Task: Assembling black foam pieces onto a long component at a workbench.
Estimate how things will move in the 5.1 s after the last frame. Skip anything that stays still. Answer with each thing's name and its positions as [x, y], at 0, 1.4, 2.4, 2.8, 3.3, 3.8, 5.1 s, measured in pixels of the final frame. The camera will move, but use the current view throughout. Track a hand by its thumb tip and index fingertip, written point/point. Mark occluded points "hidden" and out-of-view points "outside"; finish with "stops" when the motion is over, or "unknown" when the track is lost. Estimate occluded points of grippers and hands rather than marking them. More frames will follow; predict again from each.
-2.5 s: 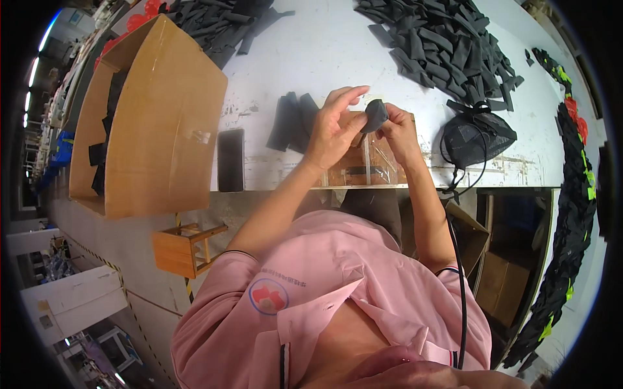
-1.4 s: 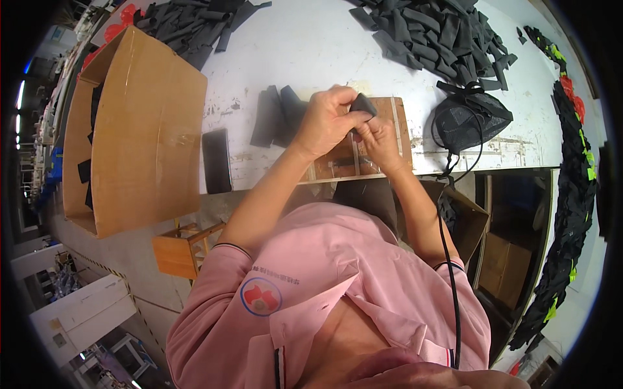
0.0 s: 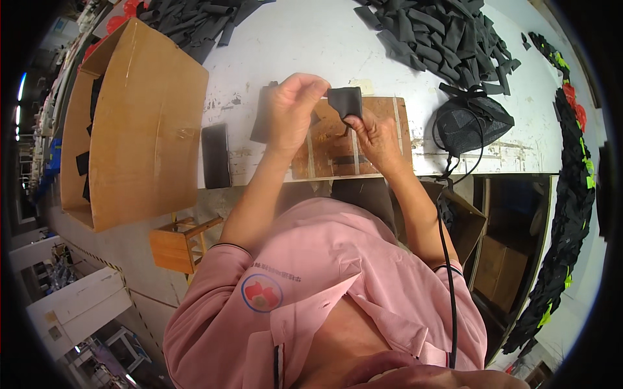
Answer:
dark gray fabric sleeve: [262, 119] hidden [323, 146] [335, 143] [333, 147] [334, 155] [353, 110]
left hand: [322, 84]/[325, 86] [263, 112]/[257, 109] [310, 156]/[309, 154] [318, 140]/[320, 149] [329, 152]/[328, 151] [322, 150]/[321, 147] [336, 113]/[349, 96]
right hand: [346, 120]/[361, 126] [308, 149]/[313, 153] [324, 148]/[326, 149] [339, 153]/[350, 153] [337, 166]/[345, 153] [341, 159]/[341, 151] [368, 99]/[366, 111]

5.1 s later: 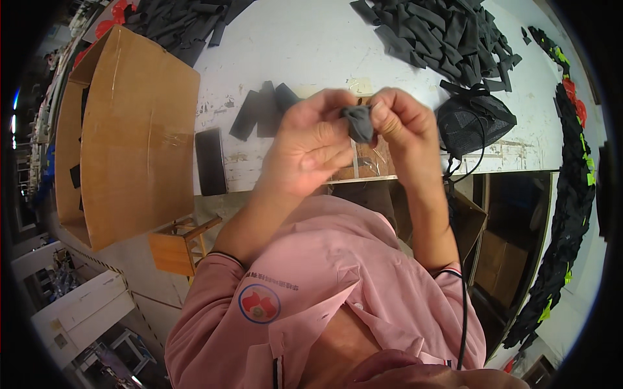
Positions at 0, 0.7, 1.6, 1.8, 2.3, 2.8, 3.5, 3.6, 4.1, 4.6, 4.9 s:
dark gray fabric sleeve: [358, 123] [357, 109] [351, 107] [372, 107] [353, 104] [353, 105] hidden hidden hidden hidden hidden
dark gray fabric sleeve: [245, 116] [245, 116] [245, 116] [245, 116] [245, 116] [245, 116] [249, 96] [265, 101] [333, 150] [338, 152] [340, 154]
left hand: [339, 123]/[353, 103] [340, 106]/[346, 96] [351, 118]/[356, 111] [381, 117]/[381, 114] [335, 94]/[346, 89] [327, 93]/[338, 92] [246, 111]/[241, 108] [264, 117]/[258, 109] [318, 151]/[307, 137] [319, 148]/[322, 158] [325, 149]/[327, 151]
right hand: [374, 107]/[371, 119] [360, 100]/[358, 111] [353, 128]/[364, 125] [359, 128]/[361, 132] [353, 124]/[369, 134] [351, 124]/[372, 139] [350, 148]/[348, 157] [332, 151]/[331, 154] [333, 148]/[342, 150] [343, 158]/[345, 152] [340, 152]/[343, 150]

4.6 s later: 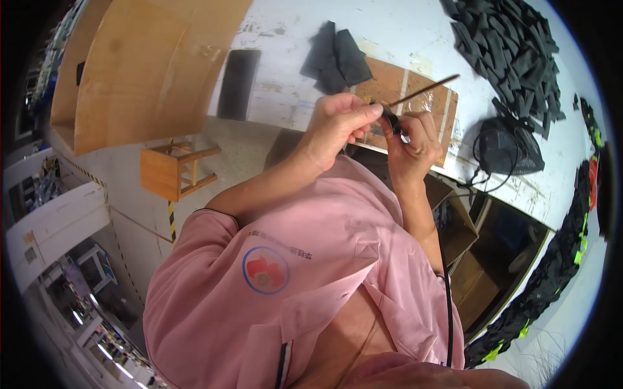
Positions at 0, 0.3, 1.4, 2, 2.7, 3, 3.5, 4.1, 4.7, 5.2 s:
dark gray fabric sleeve: [389, 119] [388, 122] [325, 106] [320, 93] [311, 98] [307, 100] [323, 111] [369, 115] [451, 97] [428, 60]
left hand: [375, 107]/[372, 118] [378, 111]/[376, 113] [325, 107]/[318, 105] [320, 104]/[311, 89] [304, 110]/[303, 89] [297, 101]/[293, 86] [313, 124]/[321, 93] [363, 113]/[365, 108] [423, 57]/[452, 62] [410, 43]/[420, 41]
right hand: [388, 127]/[396, 122] [387, 120]/[392, 119] [335, 102]/[335, 98] [327, 95]/[331, 93] [320, 90]/[321, 87] [318, 96]/[317, 95] [335, 100]/[324, 90] [384, 109]/[383, 111] [458, 86]/[449, 95] [438, 66]/[429, 78]

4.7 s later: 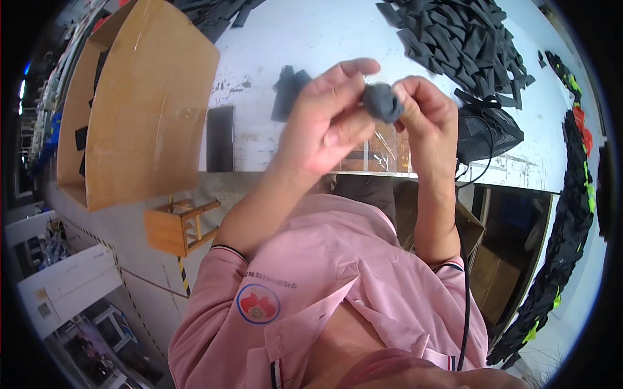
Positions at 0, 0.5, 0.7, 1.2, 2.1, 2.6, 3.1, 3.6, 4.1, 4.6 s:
dark gray fabric sleeve: [383, 102] [364, 76] [370, 93] [369, 95] [366, 100] [362, 96] [362, 97] [375, 104] [360, 94] [365, 94]
left hand: [348, 77]/[375, 71] [348, 65]/[355, 61] [351, 83]/[357, 79] [352, 86]/[360, 77] [350, 95]/[359, 86] [354, 87]/[362, 82] [352, 89]/[361, 84] [361, 94]/[368, 86] [346, 85]/[353, 88] [373, 98]/[381, 87]
right hand: [392, 89]/[388, 100] [377, 77]/[374, 91] [382, 87]/[376, 100] [376, 91]/[373, 102] [374, 94]/[370, 107] [378, 88]/[374, 104] [373, 93]/[370, 107] [385, 96]/[378, 96] [363, 112]/[376, 106] [373, 111]/[383, 114]

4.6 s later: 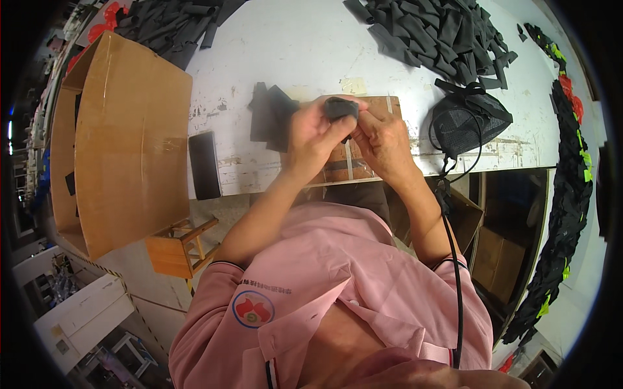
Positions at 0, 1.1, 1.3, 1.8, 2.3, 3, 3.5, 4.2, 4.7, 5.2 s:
dark gray fabric sleeve: [340, 109] [357, 114] [358, 113] [336, 110] [415, 48] hidden hidden hidden hidden hidden
dark gray fabric sleeve: [259, 112] [259, 112] [259, 112] [259, 112] [259, 112] [246, 103] [281, 159] [290, 211] [279, 188] [291, 179]
left hand: [348, 113]/[354, 100] [358, 115]/[363, 108] [354, 108]/[359, 100] [314, 99]/[324, 95] [257, 96]/[256, 90] [245, 101]/[241, 94] [285, 159]/[278, 138] [295, 178]/[294, 178] [299, 172]/[298, 171] [292, 169]/[289, 155]
right hand: [350, 124]/[361, 126] [344, 129]/[346, 127] [346, 126]/[351, 124] [342, 126]/[359, 130] [422, 29]/[405, 45] [321, 152]/[328, 162] [294, 139]/[292, 134] [301, 191]/[323, 185] [297, 180]/[304, 168] [309, 165]/[310, 163]

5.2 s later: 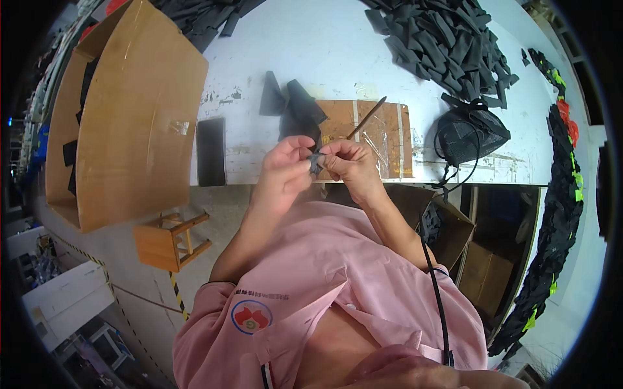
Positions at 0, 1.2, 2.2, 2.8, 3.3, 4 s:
dark gray fabric sleeve: [316, 162] [376, 133] [376, 98] [386, 113] [372, 113] [390, 111]
left hand: [308, 160]/[305, 146] [351, 126]/[348, 120] [344, 88]/[352, 81] [363, 111]/[365, 94] [348, 117]/[358, 105] [369, 111]/[371, 98]
right hand: [322, 159]/[323, 157] [375, 132]/[372, 144] [377, 88]/[375, 108] [379, 99]/[370, 111] [372, 108]/[367, 122] [384, 104]/[374, 108]

